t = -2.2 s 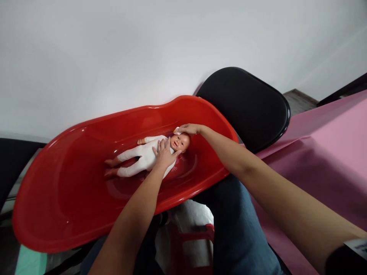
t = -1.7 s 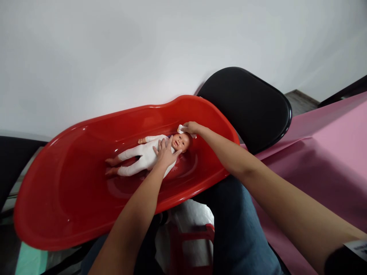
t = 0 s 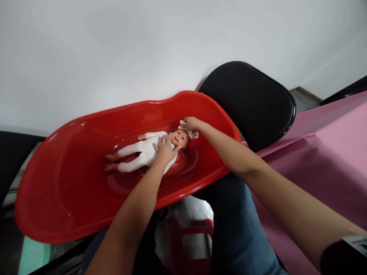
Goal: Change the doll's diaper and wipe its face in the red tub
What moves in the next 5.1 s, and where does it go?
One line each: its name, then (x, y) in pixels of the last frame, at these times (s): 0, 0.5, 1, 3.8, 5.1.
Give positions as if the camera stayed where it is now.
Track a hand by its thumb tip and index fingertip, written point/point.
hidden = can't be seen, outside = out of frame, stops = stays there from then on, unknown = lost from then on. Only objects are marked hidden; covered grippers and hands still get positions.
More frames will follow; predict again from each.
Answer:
white patterned washcloth: (189, 130) (191, 132) hidden (178, 128) hidden
right hand: (201, 138)/(185, 127) (206, 141)/(195, 125) unknown

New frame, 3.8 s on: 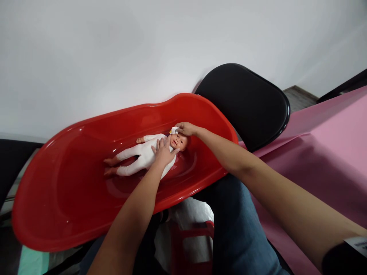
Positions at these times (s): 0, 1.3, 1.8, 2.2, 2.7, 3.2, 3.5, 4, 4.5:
white patterned washcloth: (174, 131) hidden hidden hidden (182, 127) (175, 129) (173, 130) (176, 128) (172, 130)

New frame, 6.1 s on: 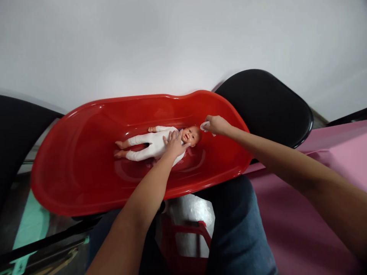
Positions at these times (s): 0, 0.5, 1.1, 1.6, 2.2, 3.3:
white patterned washcloth: (205, 126) (197, 146) (198, 143) (198, 142) (199, 142) (197, 147)
right hand: (204, 129)/(206, 127) (197, 147)/(197, 147) (197, 143)/(199, 143) (196, 142)/(199, 141) (197, 141)/(199, 139) (196, 147)/(197, 145)

